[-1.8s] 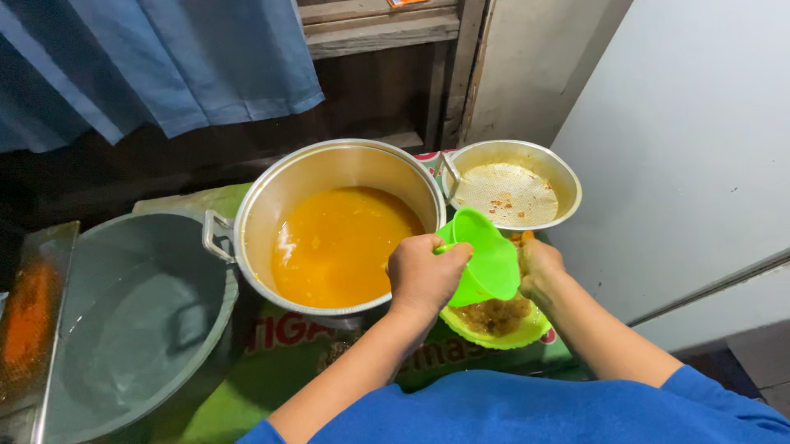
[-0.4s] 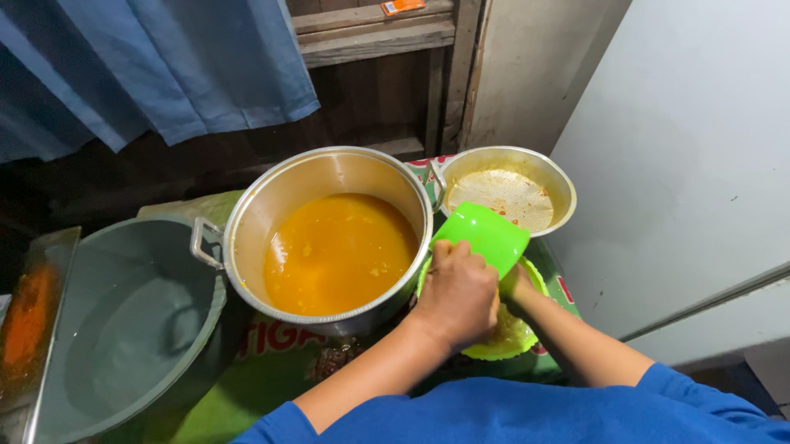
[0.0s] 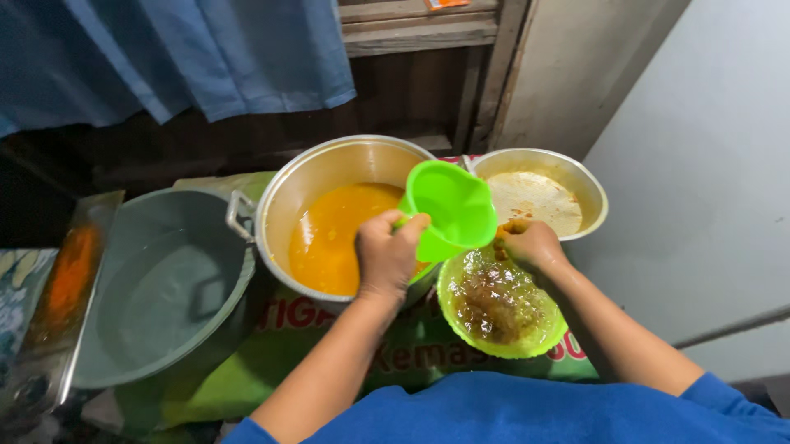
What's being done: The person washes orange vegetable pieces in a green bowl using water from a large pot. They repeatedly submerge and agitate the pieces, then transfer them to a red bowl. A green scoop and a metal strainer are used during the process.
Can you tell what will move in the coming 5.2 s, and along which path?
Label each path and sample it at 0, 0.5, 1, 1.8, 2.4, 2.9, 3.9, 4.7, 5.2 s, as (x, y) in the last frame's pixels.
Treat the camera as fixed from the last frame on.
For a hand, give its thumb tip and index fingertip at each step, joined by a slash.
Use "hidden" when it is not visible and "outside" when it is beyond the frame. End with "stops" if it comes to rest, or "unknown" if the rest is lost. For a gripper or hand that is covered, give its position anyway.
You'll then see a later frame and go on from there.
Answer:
green plastic scoop: (447, 210) (313, 181) (283, 249) (155, 336) stops
brown pulpy food pieces: (494, 302) (494, 302) (494, 302) (494, 302) (473, 286) (472, 284) (470, 301) stops
left hand: (421, 218)/(423, 229) (294, 199)/(311, 205) (303, 257)/(306, 264) (402, 257)/(389, 252) (432, 246)/(413, 242) (437, 237)/(420, 238) (425, 258)/(410, 260) (423, 269)/(408, 270) (424, 269)/(409, 270)
right hand: (490, 233)/(490, 239) (458, 235)/(460, 243) (455, 238)/(457, 245) (472, 229)/(470, 239) (460, 289)/(469, 255) (469, 296)/(472, 274) (468, 305)/(470, 300) (474, 301)/(481, 299) (479, 296)/(478, 290)

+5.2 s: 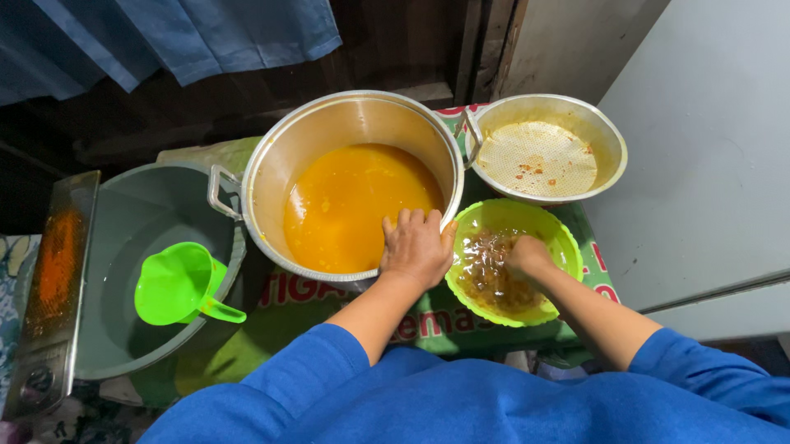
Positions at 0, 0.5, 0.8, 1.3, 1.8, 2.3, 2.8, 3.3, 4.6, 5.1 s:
right hand: (508, 258)/(506, 251) (475, 259)/(477, 228) (471, 271)/(482, 251) (480, 292)/(492, 282) (480, 283)/(479, 290) (500, 254)/(491, 253) (489, 244)/(489, 253) (505, 257)/(510, 255) (514, 252)/(519, 250) (516, 247)/(513, 247)

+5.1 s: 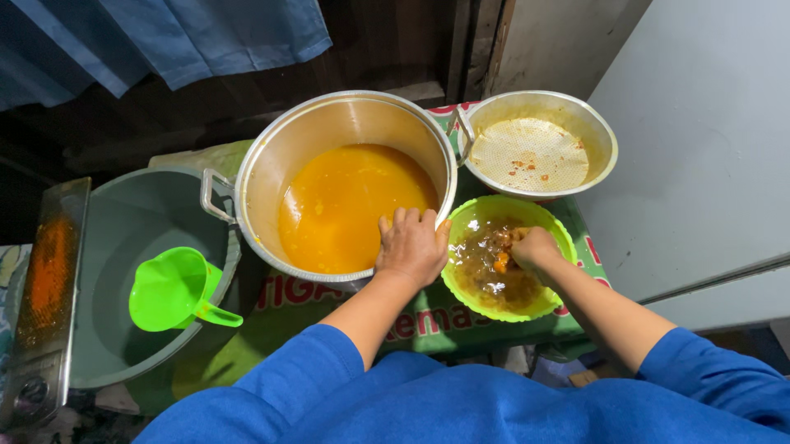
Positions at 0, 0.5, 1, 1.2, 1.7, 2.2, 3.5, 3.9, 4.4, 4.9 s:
brown pulpy food pieces: (504, 254) (502, 251) (497, 275) (499, 267) (506, 267) (502, 279) (501, 269) stops
right hand: (513, 246)/(510, 246) (511, 241)/(512, 238) (466, 265)/(471, 231) (464, 273)/(468, 238) (476, 289)/(492, 281) (489, 299)/(494, 295) (502, 261)/(499, 260) (505, 258)/(510, 258) (501, 260)/(507, 262) (493, 252)/(505, 264)

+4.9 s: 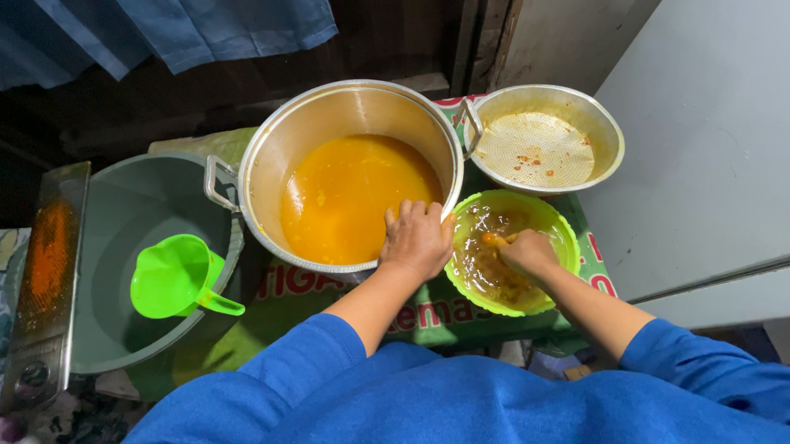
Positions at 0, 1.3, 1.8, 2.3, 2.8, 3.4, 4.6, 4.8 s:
right hand: (495, 245)/(507, 257) (513, 253)/(513, 255) (514, 244)/(519, 244) (468, 265)/(470, 231) (477, 274)/(491, 266) (490, 290)/(495, 283) (503, 248)/(511, 256) (494, 254)/(501, 264)

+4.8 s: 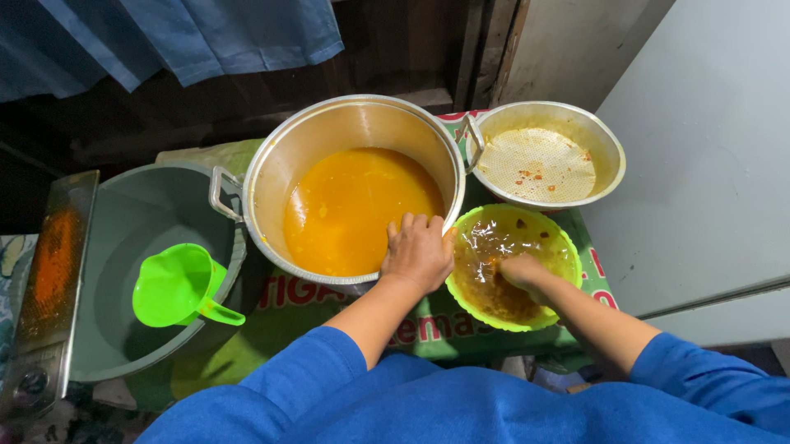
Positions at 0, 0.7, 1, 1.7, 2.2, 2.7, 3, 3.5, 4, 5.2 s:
brown pulpy food pieces: (504, 277) (505, 273) (505, 269) (504, 267) (503, 266) (507, 261) (506, 265) (498, 266) (501, 260) (505, 274)
right hand: (496, 267)/(502, 277) (496, 269)/(502, 272) (512, 270)/(510, 265) (512, 272)/(508, 265) (499, 269)/(493, 260) (506, 256)/(504, 263) (511, 269)/(498, 261) (474, 256)/(490, 240) (469, 281)/(477, 266) (499, 251)/(489, 258)

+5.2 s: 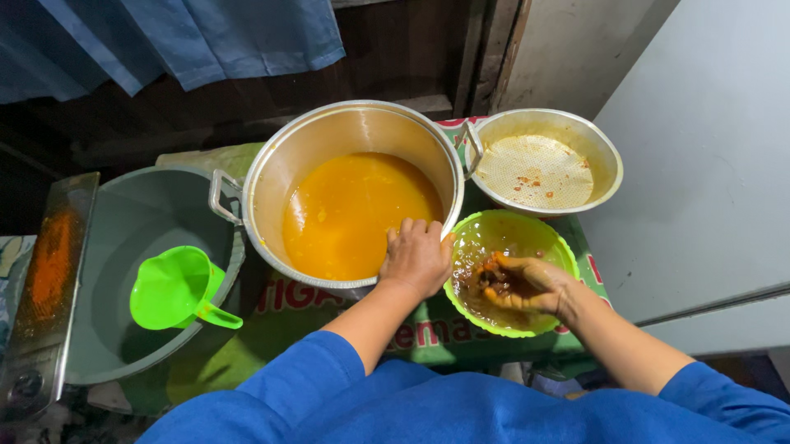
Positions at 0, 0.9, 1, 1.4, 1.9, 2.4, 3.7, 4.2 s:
right hand: (499, 258)/(489, 265) (509, 272)/(506, 267) (503, 272)/(501, 268) (505, 268)/(508, 270) (505, 272)/(496, 267) (502, 267)/(506, 269) (499, 266)/(501, 262) (498, 261)/(504, 270)

